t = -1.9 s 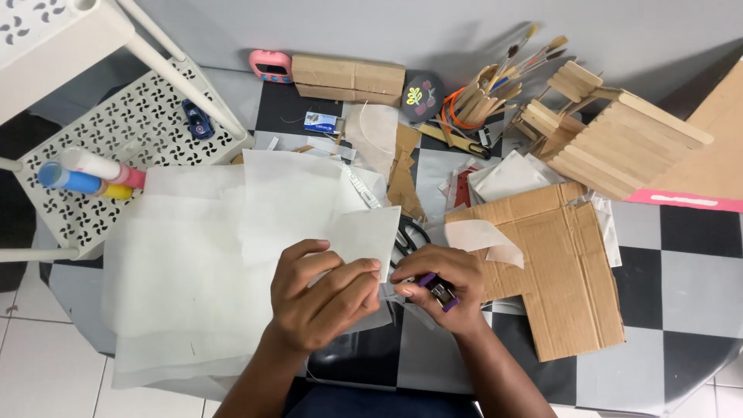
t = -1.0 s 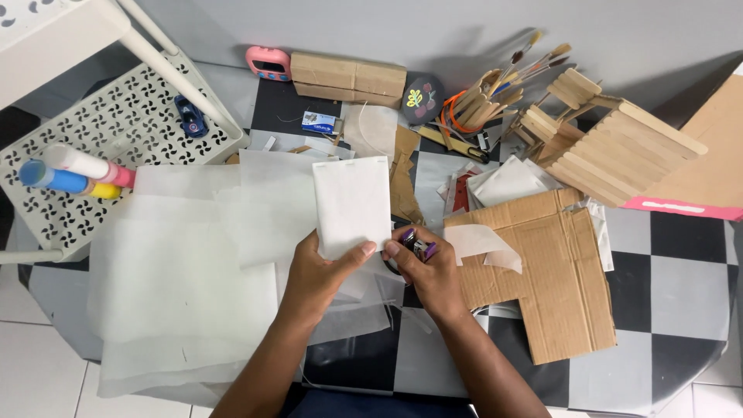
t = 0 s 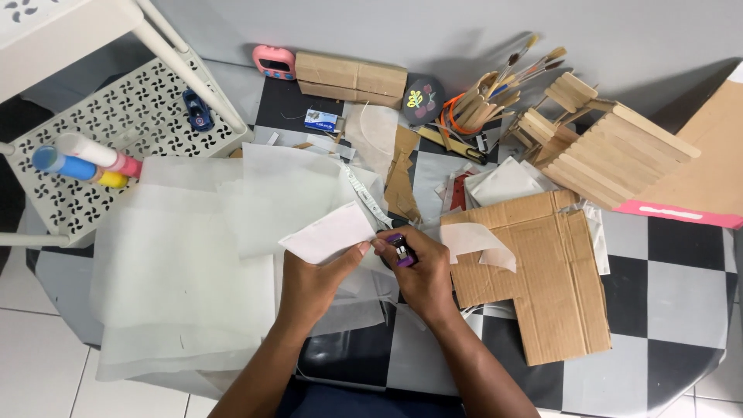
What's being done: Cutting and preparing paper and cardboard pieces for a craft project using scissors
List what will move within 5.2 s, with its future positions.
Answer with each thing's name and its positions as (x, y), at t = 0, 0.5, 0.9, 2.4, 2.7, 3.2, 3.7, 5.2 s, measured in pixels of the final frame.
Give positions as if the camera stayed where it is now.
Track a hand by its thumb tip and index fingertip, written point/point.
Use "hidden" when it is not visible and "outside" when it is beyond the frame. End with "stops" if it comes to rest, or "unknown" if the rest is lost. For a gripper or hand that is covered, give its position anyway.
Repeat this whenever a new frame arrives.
white paper-covered cardboard piece: (330, 233) (317, 228) (313, 233) (316, 237) (317, 237) (315, 236) (324, 226) (349, 215)
small purple stapler: (401, 250) (386, 252) (384, 253) (380, 259) (380, 260) (379, 260) (381, 252) (387, 274)
left hand: (368, 254)/(346, 219) (366, 250)/(340, 206) (360, 256)/(336, 214) (361, 261)/(355, 231) (363, 260)/(359, 237) (361, 256)/(357, 239) (363, 246)/(357, 228) (359, 234)/(351, 216)
right hand: (374, 240)/(374, 237) (381, 259)/(378, 237) (363, 268)/(372, 236) (361, 278)/(368, 249) (363, 278)/(368, 249) (361, 277)/(367, 251) (368, 264)/(371, 244) (369, 258)/(368, 250)

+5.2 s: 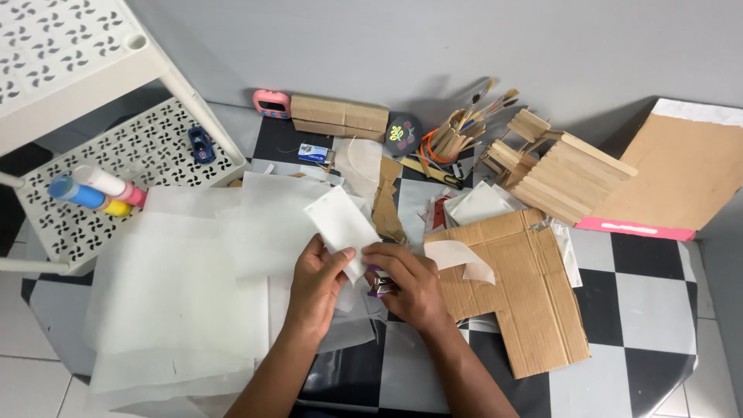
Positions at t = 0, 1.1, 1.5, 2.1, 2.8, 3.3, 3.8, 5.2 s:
white paper-covered cardboard piece: (344, 230) (345, 233) (335, 233) (326, 230) (323, 227) (329, 227) (338, 227) (334, 234)
small purple stapler: (378, 282) (419, 252) (405, 263) (377, 283) (391, 272) (396, 268) (372, 302) (358, 271)
left hand: (353, 248)/(345, 234) (371, 265)/(336, 223) (378, 250)/(357, 231) (366, 248)/(347, 230) (358, 243)/(345, 228) (364, 250)/(348, 228) (358, 265)/(352, 272) (347, 259)/(339, 249)
right hand: (362, 268)/(361, 260) (391, 244)/(394, 246) (380, 247)/(383, 246) (369, 260)/(364, 255) (364, 257)/(365, 253) (369, 253)/(372, 252) (361, 268)/(360, 272) (353, 276)/(360, 264)

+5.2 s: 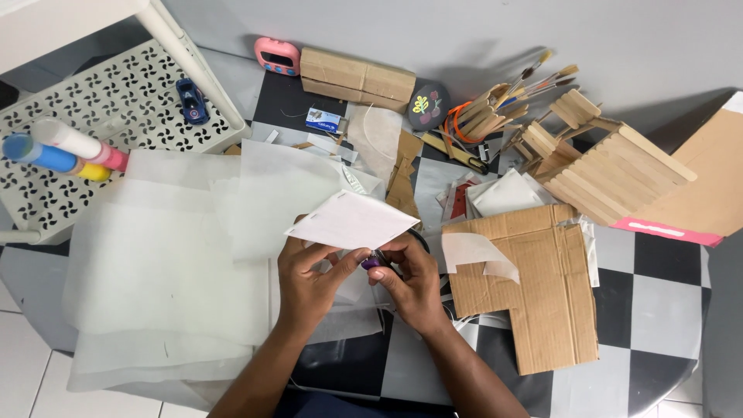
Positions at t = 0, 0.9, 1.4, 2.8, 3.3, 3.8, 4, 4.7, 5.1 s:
white paper-covered cardboard piece: (352, 221) (353, 220) (353, 219) (380, 185) (374, 187) (370, 185) (379, 182) (362, 206) (385, 215)
small purple stapler: (375, 262) (375, 264) (374, 262) (383, 233) (378, 235) (374, 233) (380, 231) (436, 237) (435, 238)
left hand: (365, 250)/(356, 238) (358, 251)/(345, 244) (356, 250)/(346, 240) (385, 380)/(414, 333) (360, 363)/(429, 353) unknown
right hand: (370, 268)/(376, 254) (372, 270)/(380, 252) (370, 267)/(376, 249) (382, 235)/(384, 230) (377, 235)/(380, 230) (375, 236)/(378, 230) (381, 236)/(385, 229) (402, 239)/(409, 226) (406, 229)/(408, 239)

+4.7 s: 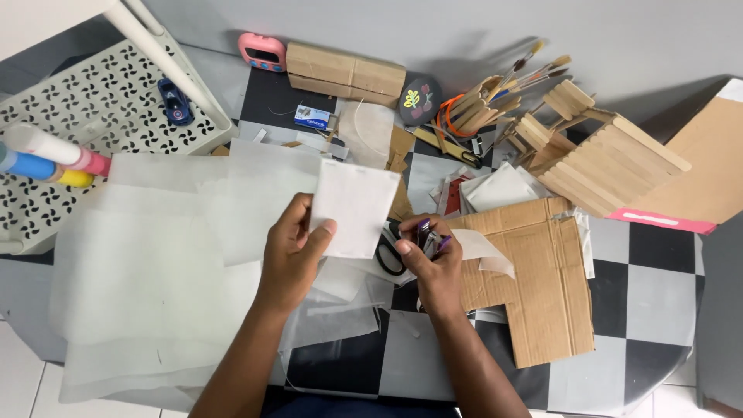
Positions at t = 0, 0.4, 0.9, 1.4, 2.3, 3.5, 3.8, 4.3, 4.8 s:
white paper-covered cardboard piece: (353, 209) (376, 217) (376, 211) (370, 207) (370, 210) (364, 208) (365, 210) (370, 207) (351, 259)
small purple stapler: (430, 238) (428, 240) (425, 242) (409, 242) (388, 249) (383, 246) (383, 246) (385, 241) (426, 253)
left hand: (332, 226)/(333, 222) (362, 230)/(355, 207) (382, 244)/(373, 238) (384, 231)/(369, 223) (368, 233)/(362, 224) (363, 232)/(357, 225) (365, 232)/(359, 224) (361, 228)/(358, 218) (334, 268)/(337, 252)
right hand: (394, 241)/(401, 227) (399, 231)/(401, 240) (393, 235)/(401, 246) (391, 240)/(394, 218) (388, 252)/(383, 235) (381, 250)/(378, 238) (382, 248)/(378, 240) (380, 240)/(375, 237) (386, 259)/(397, 236)

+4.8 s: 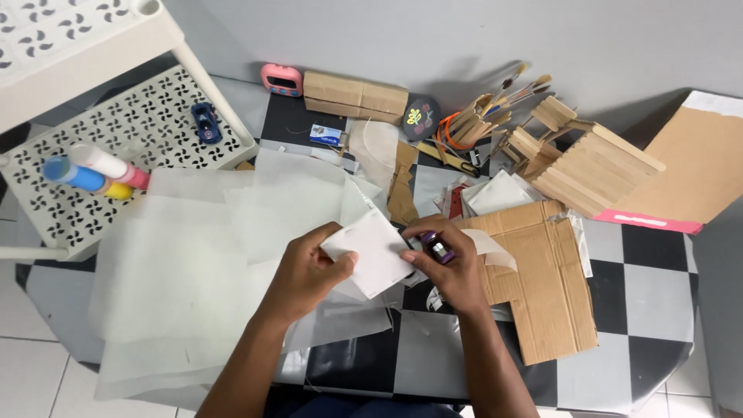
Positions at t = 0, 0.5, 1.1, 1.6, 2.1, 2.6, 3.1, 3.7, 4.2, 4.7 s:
white paper-covered cardboard piece: (369, 253) (382, 241) (372, 265) (379, 265) (379, 274) stops
small purple stapler: (437, 246) (432, 258) (419, 282) (426, 281) (423, 289) stops
left hand: (355, 260)/(356, 248) (392, 250)/(383, 248) (378, 271)/(377, 267) (380, 273)/(384, 266) (387, 281)/(374, 293) (387, 285)/(374, 294) (383, 284)/(371, 292) (387, 286)/(375, 295) (387, 285)/(376, 295) (380, 287)/(375, 297)
right hand: (400, 252)/(409, 232) (403, 248)/(406, 249) (393, 274)/(397, 284) (396, 274)/(406, 285) (397, 280)/(401, 289) (395, 284)/(402, 293) (393, 286)/(400, 297) (393, 287)/(401, 298) (395, 286)/(402, 298) (398, 287)/(405, 292)

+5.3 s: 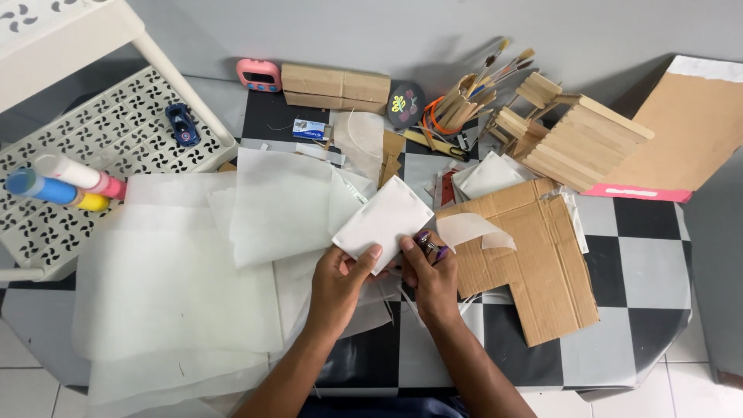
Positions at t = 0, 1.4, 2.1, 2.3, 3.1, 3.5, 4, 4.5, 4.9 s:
white paper-covered cardboard piece: (383, 224) (377, 193) (382, 197) (384, 197) (387, 199) (386, 198) stops
small purple stapler: (431, 246) (406, 230) (391, 231) stops
left hand: (383, 248)/(380, 247) (384, 218)/(369, 209) (386, 219)/(374, 210) stops
right hand: (404, 237)/(407, 253) (402, 230)/(390, 210) (386, 237)/(390, 227) (389, 233)/(390, 225) (386, 236)/(388, 225) stops

